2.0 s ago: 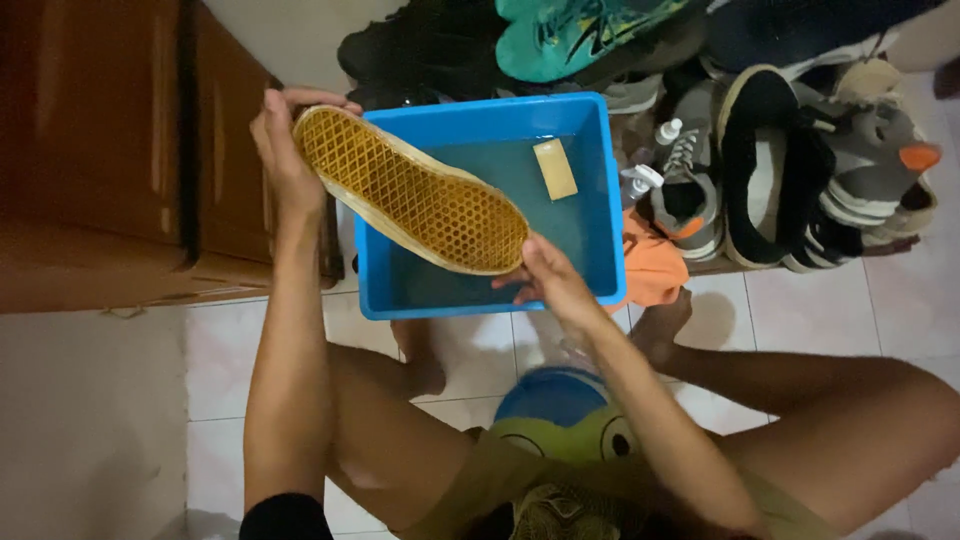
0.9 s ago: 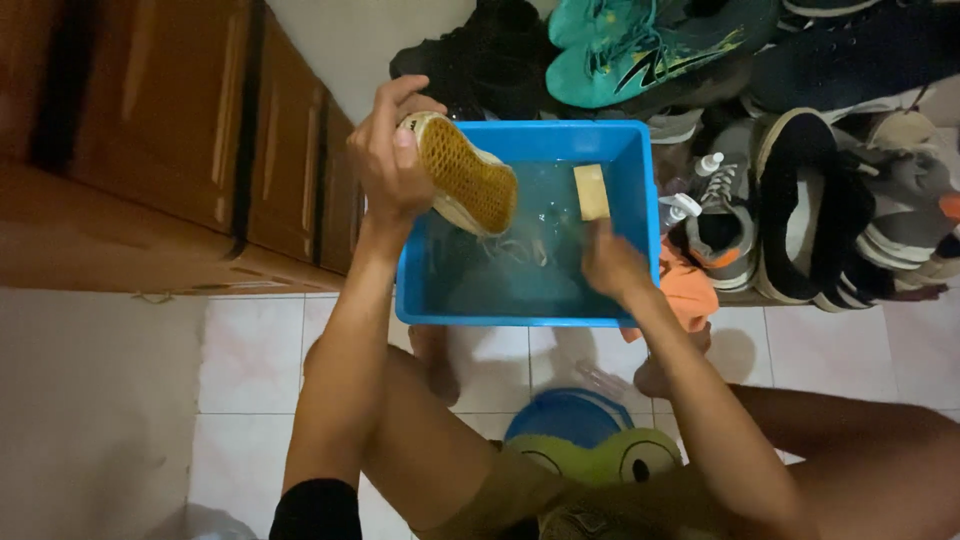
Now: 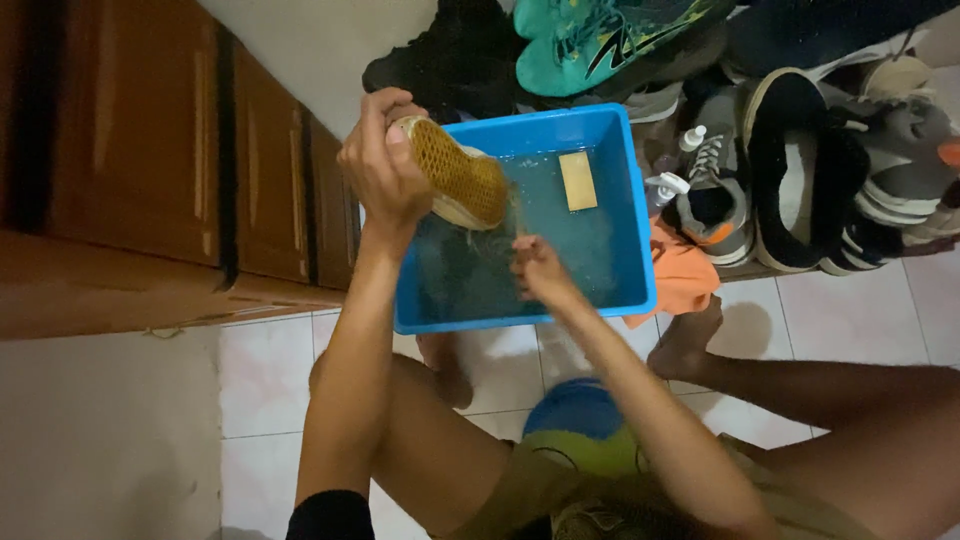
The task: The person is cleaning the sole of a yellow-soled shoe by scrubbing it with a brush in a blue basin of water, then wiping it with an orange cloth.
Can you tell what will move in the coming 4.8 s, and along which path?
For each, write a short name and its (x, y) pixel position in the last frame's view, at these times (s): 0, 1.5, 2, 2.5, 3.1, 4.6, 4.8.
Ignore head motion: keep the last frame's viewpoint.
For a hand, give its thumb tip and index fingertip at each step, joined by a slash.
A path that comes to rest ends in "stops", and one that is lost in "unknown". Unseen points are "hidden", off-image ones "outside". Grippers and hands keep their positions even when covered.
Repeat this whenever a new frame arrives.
black sneaker with yellow sole: (453, 175) (450, 162) (437, 164) (450, 172) (443, 175) (517, 260) (517, 262)
toothbrush with white bristles: (519, 220) (483, 216) (540, 230) (456, 206) (556, 232) hidden hidden
orange cloth: (679, 273) (679, 273) (679, 273) (679, 273) (679, 273) (757, 274) (742, 285)
left hand: (393, 132)/(409, 102) (359, 119)/(383, 96) (349, 120)/(372, 100) (372, 121)/(395, 107) (361, 116)/(380, 105) (484, 121)/(497, 159) (475, 125)/(489, 161)
right hand: (519, 255)/(511, 243) (481, 246)/(472, 253) (532, 236)/(528, 239) (459, 243)/(457, 258) (580, 253)/(578, 255) (850, 279)/(850, 272) (851, 268)/(810, 252)

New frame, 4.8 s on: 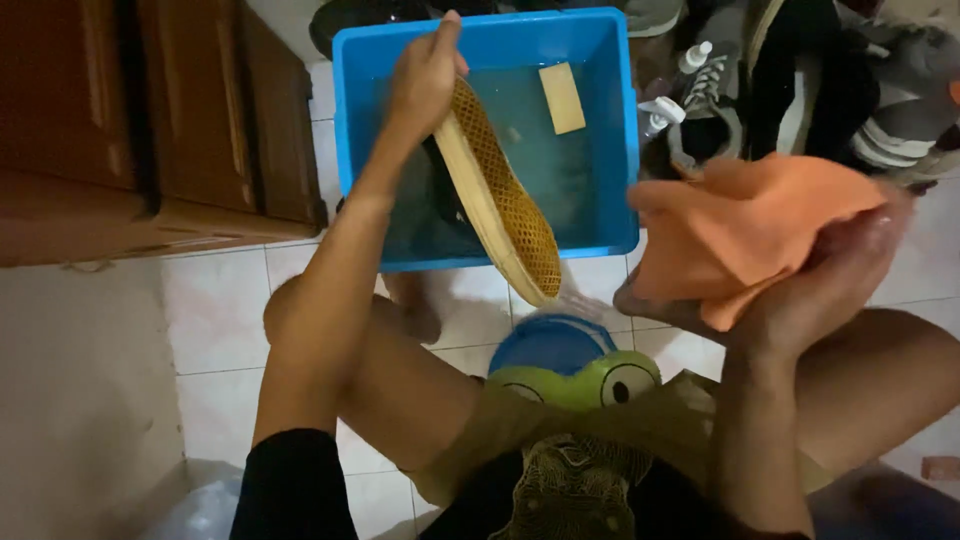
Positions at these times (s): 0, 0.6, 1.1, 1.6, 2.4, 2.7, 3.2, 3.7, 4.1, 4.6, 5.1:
black sneaker with yellow sole: (494, 195) (454, 139) (486, 147) (471, 136) (483, 202) (484, 207) (486, 203) (484, 195) (472, 177) (466, 156) (460, 147)
orange cloth: (750, 228) (486, 210) (514, 222) (493, 206) (499, 64) (525, 95) (525, 257) (558, 275) (504, 261) (589, 260) (558, 198)
left hand: (449, 22)/(465, 73) (425, 14)/(451, 76) (458, 73)/(468, 50) (472, 65)/(457, 84) (488, 77)/(476, 91) (499, 73)/(480, 82) (488, 73)/(454, 94) (467, 69)/(443, 88) (445, 68)/(428, 86) (369, 57)/(401, 78) (359, 33)/(404, 64)
right hand: (876, 212)/(825, 193) (486, 247)/(486, 198) (552, 240)/(556, 236) (516, 199)/(524, 184) (506, 50)/(510, 54) (512, 127)/(532, 113) (494, 284)/(502, 274) (576, 251)/(574, 242) (492, 293)/(487, 279) (644, 251)/(626, 225) (563, 212)/(582, 174)

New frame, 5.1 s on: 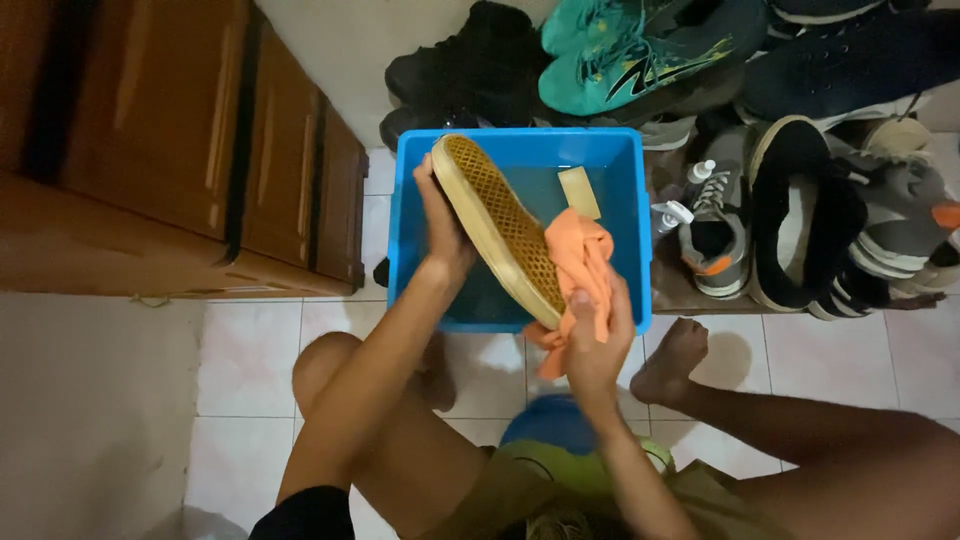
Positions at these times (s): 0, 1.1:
black sneaker with yellow sole: (498, 229) (521, 285)
orange cloth: (579, 278) (525, 179)
left hand: (431, 141)/(460, 162) (471, 187)/(515, 184)
right hand: (583, 290)/(601, 260) (523, 210)/(521, 155)

